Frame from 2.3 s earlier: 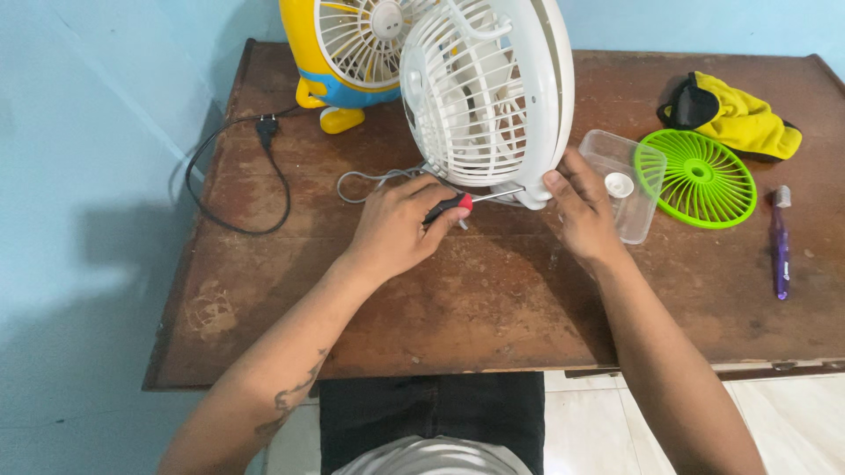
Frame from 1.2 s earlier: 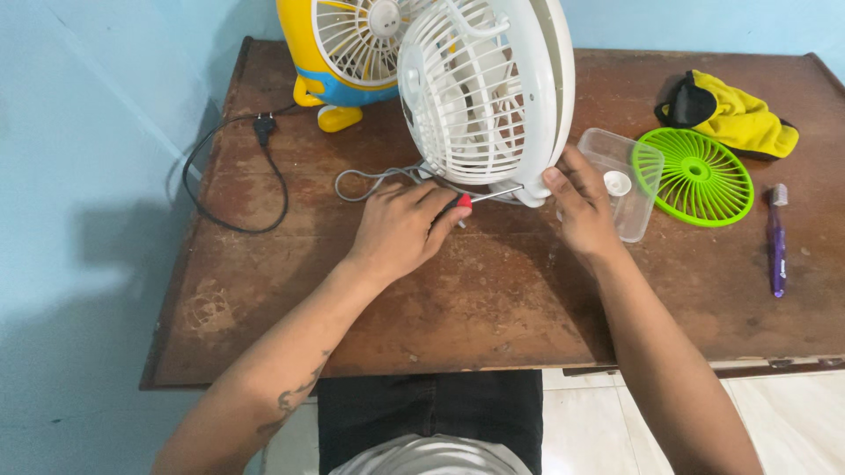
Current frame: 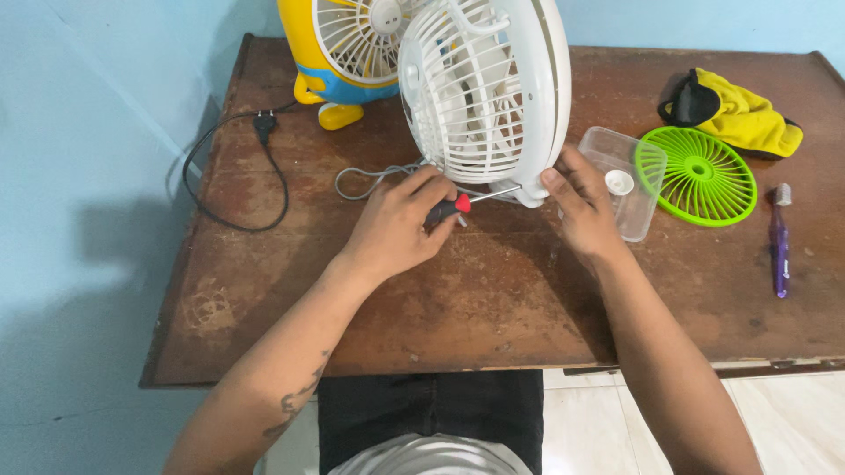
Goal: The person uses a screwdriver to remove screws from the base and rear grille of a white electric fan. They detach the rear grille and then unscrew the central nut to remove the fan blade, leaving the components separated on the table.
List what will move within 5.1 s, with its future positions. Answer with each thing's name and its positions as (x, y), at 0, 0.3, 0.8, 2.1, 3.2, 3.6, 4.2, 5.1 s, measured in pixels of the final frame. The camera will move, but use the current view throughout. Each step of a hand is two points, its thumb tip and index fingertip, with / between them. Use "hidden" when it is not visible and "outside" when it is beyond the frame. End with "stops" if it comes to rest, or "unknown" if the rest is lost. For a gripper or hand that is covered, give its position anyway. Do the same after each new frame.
red and black screwdriver: (462, 203) (462, 199) (464, 202) (463, 205) (463, 203) (461, 202) (457, 203) (424, 172)
left hand: (455, 218)/(452, 197) (461, 212)/(448, 199) (457, 219)/(446, 193) (465, 229)/(451, 195) (461, 203)/(459, 200) (455, 215)/(439, 211) (457, 215)/(440, 208) (472, 221)/(429, 168)
right hand: (545, 172)/(536, 149) (547, 172)/(536, 153) (524, 197)/(531, 153) (526, 196)/(528, 158) (534, 196)/(529, 156) (534, 194)/(529, 158) (532, 195)/(528, 155) (534, 189)/(518, 175)

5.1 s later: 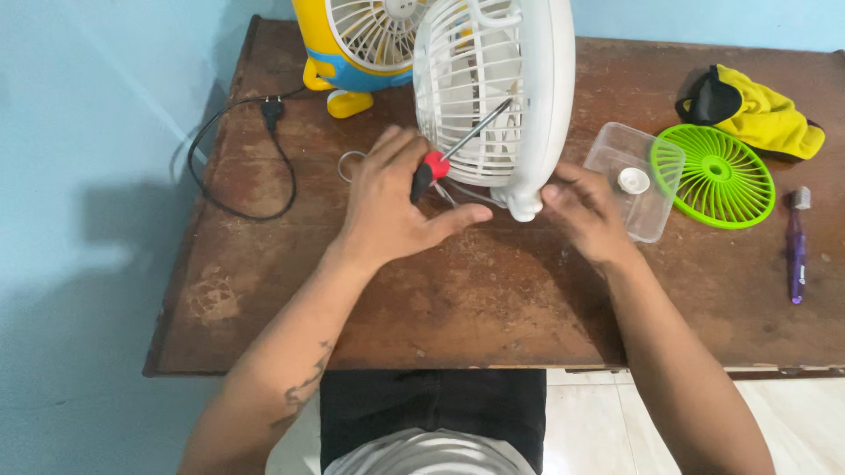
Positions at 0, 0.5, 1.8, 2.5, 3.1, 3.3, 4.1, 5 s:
red and black screwdriver: (437, 164) (474, 174) (482, 224) (481, 211) (480, 209) (481, 210) (450, 187) (480, 246)
white fan body with rear grille and blades: (483, 92) (482, 91) (474, 85) (479, 86) (478, 87) (477, 88) (462, 82) (474, 89)
white duck-shaped fan front cover: (562, 90) (570, 88) (570, 89) (586, 94) (585, 97) (588, 96) (566, 76) (612, 113)
left hand: (485, 216)/(442, 160) (508, 194)/(463, 164) (498, 200)/(475, 204) (499, 193)/(470, 200) (498, 194)/(472, 199) (496, 195)/(474, 198) (490, 184)/(473, 177) (512, 234)/(471, 238)
right hand: (548, 185)/(530, 170) (543, 190)/(526, 169) (536, 198)/(533, 180) (538, 204)/(537, 185) (535, 206)/(535, 192) (538, 206)/(534, 191) (502, 187)/(512, 164) (663, 201)/(612, 198)

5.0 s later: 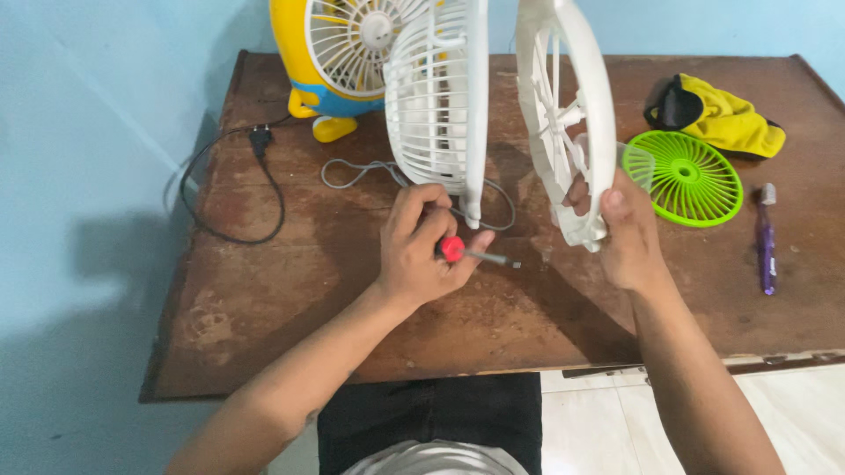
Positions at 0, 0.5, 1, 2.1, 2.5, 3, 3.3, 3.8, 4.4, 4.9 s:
red and black screwdriver: (454, 249) (570, 237) (592, 244) (404, 271) (388, 242) (434, 305) (572, 246) (590, 225) (570, 192) (544, 161)
white fan body with rear grille and blades: (441, 103) (441, 105) (441, 105) (441, 105) (441, 105) (441, 105) (441, 105) (441, 105) (441, 105) (440, 125)
white duck-shaped fan front cover: (568, 119) (728, 92) (668, 65) (619, 100) stops
clear plastic container: (626, 178) (626, 178) (662, 204) (657, 218) stops
left hand: (484, 236)/(445, 242) (569, 246)/(569, 217) (593, 254)/(599, 224) (417, 267)/(404, 264) (380, 255)/(385, 241) (444, 291)/(450, 276) (595, 260)/(589, 233) (609, 233)/(590, 224) (538, 218)/(520, 177) (371, 181)/(379, 162)
right hand: (618, 197)/(577, 198) (732, 161)/(710, 161) (585, 95)/(622, 103) (531, 161)/(543, 152) (473, 240)/(486, 245) (485, 288)/(471, 269) (608, 254)/(601, 255) (638, 225)/(650, 205) (566, 233)/(577, 198) (578, 185)/(580, 166)

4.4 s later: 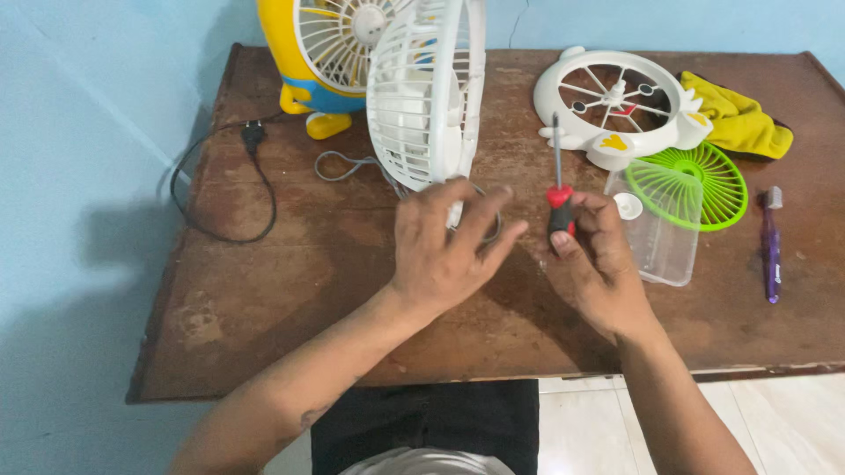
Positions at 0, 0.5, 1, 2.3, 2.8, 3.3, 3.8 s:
red and black screwdriver: (560, 195) (533, 164) (494, 195) (451, 197) (450, 195) (446, 196) (456, 197)
white fan body with rear grille and blades: (425, 95) (430, 126) (444, 170) (445, 174) (443, 172) (448, 171) (454, 175)
left hand: (526, 224)/(506, 183) (358, 183)/(367, 164) (353, 176)/(357, 182) (455, 233)/(448, 195) (442, 233)/(464, 173) (452, 236)/(458, 176) (453, 243)/(453, 183)
right hand: (556, 237)/(568, 201) (567, 190)/(570, 169) (507, 178)/(508, 168) (447, 221)/(464, 151) (455, 215)/(439, 172) (448, 212)/(439, 172) (453, 208)/(458, 171)

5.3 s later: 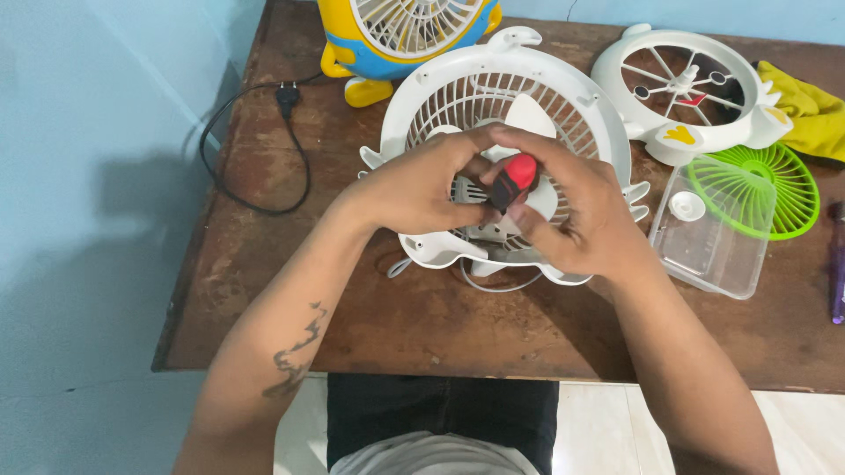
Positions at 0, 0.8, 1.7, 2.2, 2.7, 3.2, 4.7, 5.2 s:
red and black screwdriver: (508, 186) (571, 202) (560, 174) (561, 175) (571, 169) (576, 173) (567, 170) (532, 136)
white fan body with rear grille and blades: (504, 158) (504, 159) (515, 99) (511, 99) (518, 99) (518, 96) (512, 152) (517, 158)
left hand: (493, 221)/(525, 150) (425, 108)/(408, 95) (409, 67)/(395, 47) (407, 69)/(393, 51) (413, 78)/(397, 58) (409, 78)/(398, 59) (425, 129)/(398, 117) (462, 167)/(489, 150)
right hand: (514, 211)/(501, 137) (585, 183)/(618, 141) (577, 165)/(617, 143) (576, 171)/(622, 148) (592, 169)/(648, 148) (595, 168)/(653, 150) (575, 139)/(613, 108) (529, 120)/(575, 85)

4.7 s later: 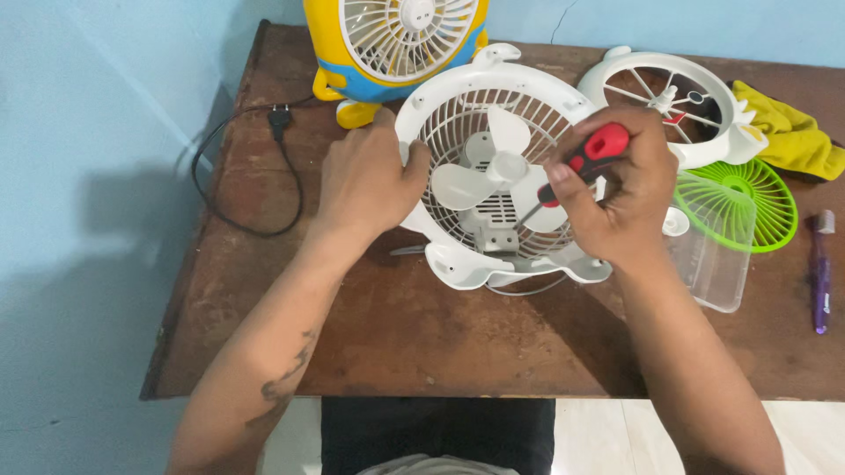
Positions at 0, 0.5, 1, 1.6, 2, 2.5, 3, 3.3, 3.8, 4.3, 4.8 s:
red and black screwdriver: (554, 189) (520, 158) (517, 140) (519, 141) (517, 145) (514, 145) (513, 146) (511, 151) (536, 136) (514, 157) (529, 150)
white fan body with rear grille and blades: (502, 172) (507, 177) (498, 174) (498, 172) (501, 170) (502, 168) (502, 169) (501, 168) (504, 171) (512, 166) (515, 112)
left hand: (418, 151)/(392, 140) (455, 186)/(480, 170) (507, 177)/(514, 155) (509, 180)/(507, 152) (513, 176)/(526, 137) (518, 187)/(512, 136) (526, 182)/(514, 147) (520, 185)/(516, 135) (511, 169)/(518, 120) (438, 161)/(445, 143) (430, 145)/(417, 72)
right hand: (560, 160)/(594, 131) (516, 143)/(558, 110) (504, 144)/(518, 106) (505, 149)/(534, 126) (518, 157)/(520, 110) (510, 162)/(537, 126) (509, 171)/(537, 99) (522, 142)/(541, 106) (509, 150)/(548, 116) (525, 173)/(504, 143) (550, 168)/(567, 164)

